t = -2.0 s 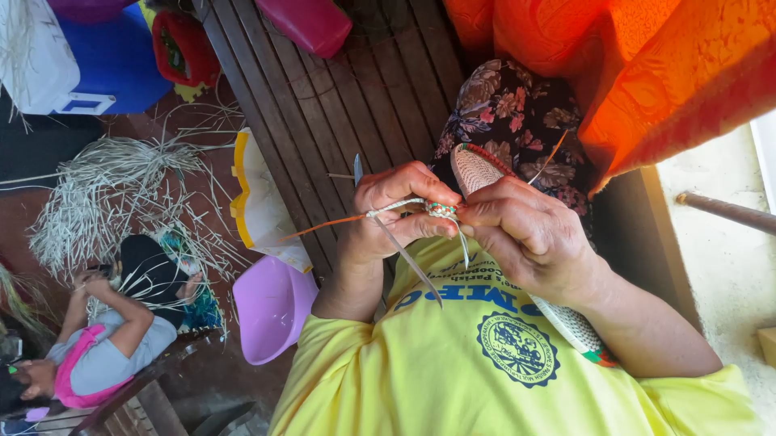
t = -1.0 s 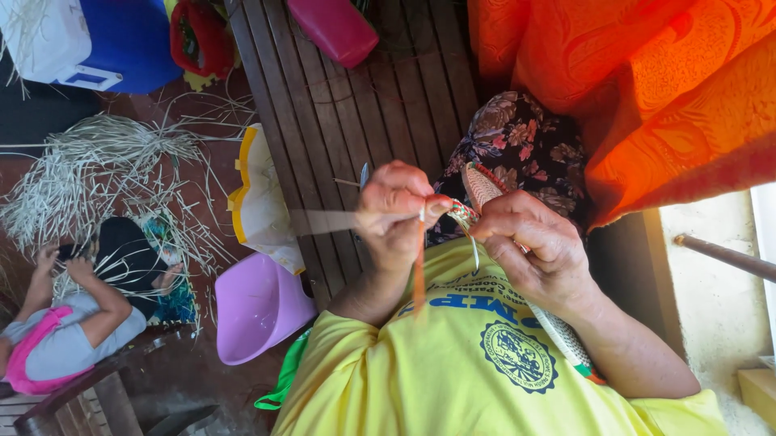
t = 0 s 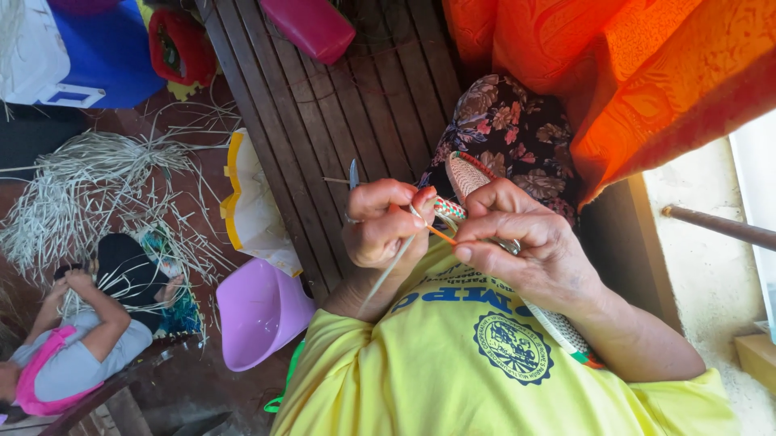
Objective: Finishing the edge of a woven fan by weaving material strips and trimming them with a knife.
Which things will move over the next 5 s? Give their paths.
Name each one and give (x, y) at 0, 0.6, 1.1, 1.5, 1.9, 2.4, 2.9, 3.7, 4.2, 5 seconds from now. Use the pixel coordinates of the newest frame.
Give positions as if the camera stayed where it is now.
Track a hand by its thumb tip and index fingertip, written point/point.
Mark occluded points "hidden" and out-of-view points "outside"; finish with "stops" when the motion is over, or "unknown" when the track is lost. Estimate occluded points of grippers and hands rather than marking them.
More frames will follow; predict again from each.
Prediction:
woven fan with orange and green trim: (470, 180) (473, 170) (472, 169) (471, 165) (472, 166) (475, 167) (477, 164) (478, 165) (479, 164) (553, 307)
left hand: (440, 195)/(423, 221) (443, 228)/(444, 215) (400, 198)/(399, 188) (386, 181)/(389, 175) (380, 177)/(387, 171) (381, 181)/(389, 172) (386, 177)/(392, 171) (402, 184)/(404, 178) (417, 187)/(415, 180) (422, 178)/(419, 177)
right hand: (453, 254)/(449, 245) (454, 229)/(453, 224) (448, 209)/(449, 198) (451, 207)/(447, 202) (453, 208)/(447, 201) (459, 208)/(450, 202) (455, 209)/(449, 202) (465, 204)/(456, 197) (454, 210)/(455, 194) (459, 208)/(457, 192)

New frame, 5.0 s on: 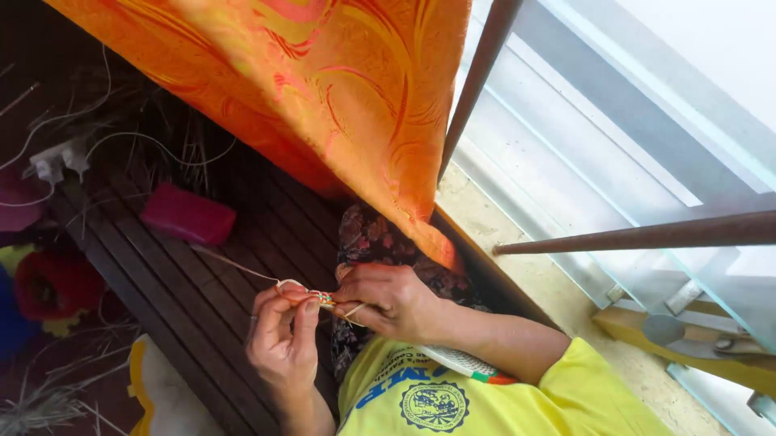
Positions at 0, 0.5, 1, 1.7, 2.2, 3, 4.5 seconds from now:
woven fan with orange and green trim: (446, 358) (428, 346) (412, 342) (414, 335) (404, 336) (408, 342) (402, 337)
left hand: (308, 300)/(306, 300) (309, 277)/(300, 274) (325, 289)/(317, 280) (317, 282)/(316, 256) (303, 279)/(310, 269) (334, 309)/(297, 289) (320, 286)/(337, 270)
right hand: (338, 312)/(334, 300) (320, 287)/(325, 288) (351, 306)/(358, 307) (362, 306)/(367, 304) (364, 304)/(366, 307) (360, 305)/(365, 306) (352, 316)/(351, 323)

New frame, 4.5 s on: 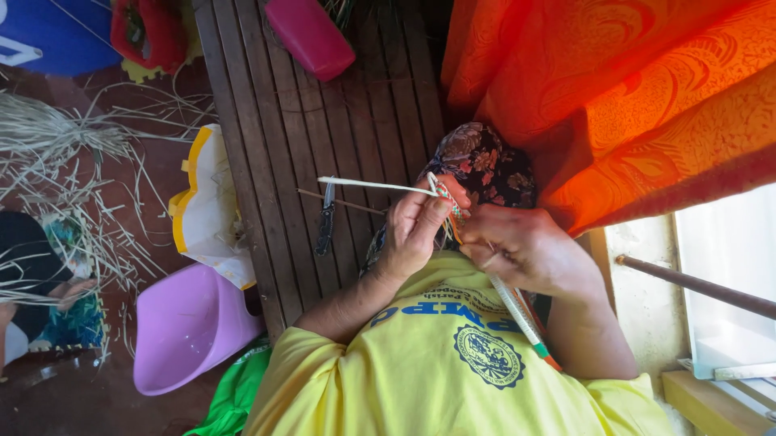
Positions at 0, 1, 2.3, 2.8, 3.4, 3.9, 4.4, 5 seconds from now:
woven fan with orange and green trim: (506, 291) (493, 269) (487, 268) (484, 263) (489, 254) (488, 256) (494, 282) (503, 290)
left hand: (450, 198)/(466, 190) (420, 211)/(410, 180) (415, 195)/(417, 202) (435, 191)/(427, 188) (434, 184)/(437, 180) (423, 204)/(420, 189) (420, 201)/(417, 191) (428, 197)/(430, 191)
right hand: (467, 244)/(461, 250) (435, 202)/(446, 164) (424, 203)/(436, 162) (437, 185)/(432, 172) (552, 143)/(540, 151) (505, 185)/(490, 185) (452, 204)/(449, 202) (446, 213)/(434, 200)

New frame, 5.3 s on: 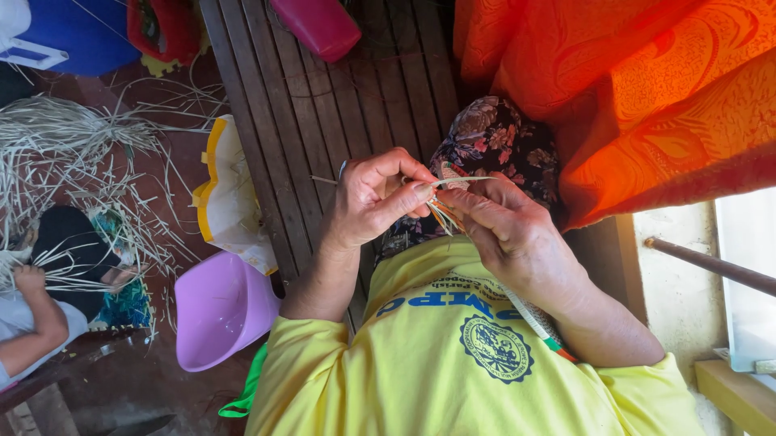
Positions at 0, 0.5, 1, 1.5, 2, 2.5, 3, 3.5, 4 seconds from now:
woven fan with orange and green trim: (518, 302) (503, 280) (498, 275) (500, 282) (499, 289) (502, 289) (503, 293) stops
left hand: (429, 188)/(432, 185) (425, 190)/(431, 181) (426, 190)/(432, 183) (419, 194)/(426, 184) (425, 199)/(432, 198) (410, 219)/(406, 206) (421, 213)/(422, 199) (399, 196)/(394, 192) (397, 198)/(392, 196)
right hand: (460, 212)/(445, 201) (443, 206)/(444, 201) (441, 203)/(441, 199) (434, 205)/(437, 197) (429, 234)/(425, 216) (430, 227)/(425, 217) (424, 220)/(419, 212) (421, 213)/(426, 202) (419, 209)/(424, 207)

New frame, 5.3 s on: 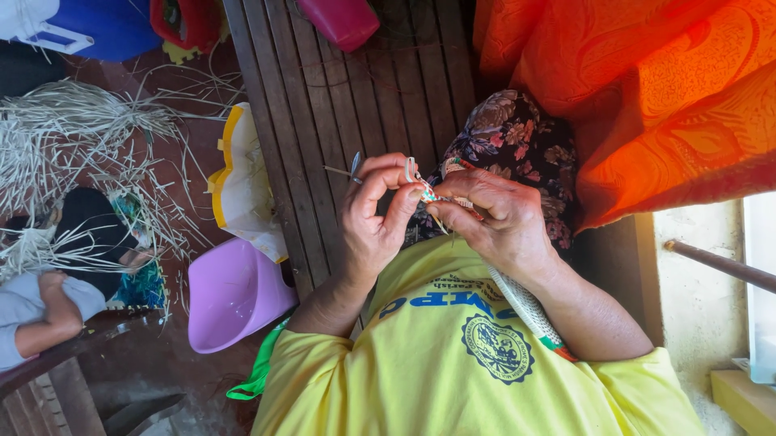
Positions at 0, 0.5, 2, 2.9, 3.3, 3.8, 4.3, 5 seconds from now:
left hand: (419, 184)/(415, 182) (422, 193)/(420, 187) (432, 202)/(418, 161) (429, 201)/(424, 186) (426, 191)/(419, 182) (425, 196)/(427, 188) (428, 195)/(434, 186) (429, 194)/(440, 183)
right hand: (428, 202)/(429, 194) (428, 199)/(430, 193) (452, 217)/(451, 227) (450, 222)/(455, 226) (455, 222)/(455, 231) (469, 206)/(460, 177) (454, 208)/(456, 205) (457, 207)/(446, 197)

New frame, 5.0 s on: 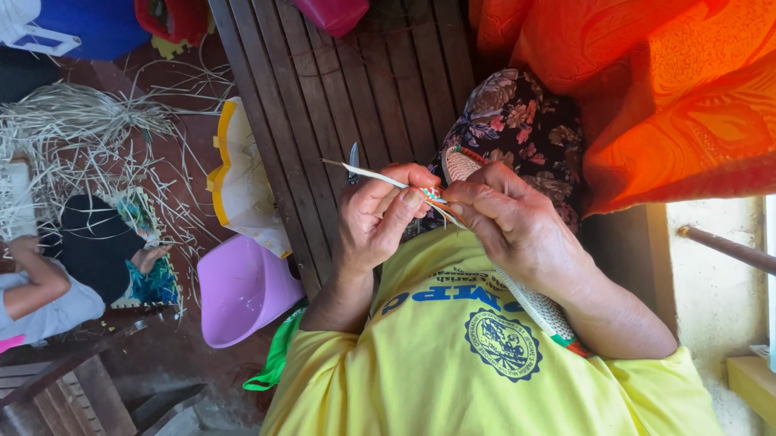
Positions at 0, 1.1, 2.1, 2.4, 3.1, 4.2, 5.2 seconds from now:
woven fan with orange and green trim: (527, 296) (537, 309) (533, 297) (540, 310) (524, 277) (527, 286) (523, 279)
left hand: (422, 193)/(434, 181) (428, 200)/(434, 187) (425, 197)/(433, 184) (424, 197)/(436, 185) (427, 194)/(436, 178) (414, 236)/(410, 231) (408, 189)/(392, 188)
right hand: (452, 205)/(440, 195) (464, 212)/(446, 199) (461, 211)/(444, 197) (462, 211)/(442, 199) (446, 198)/(444, 196) (436, 211)/(435, 193) (430, 205)/(442, 200)

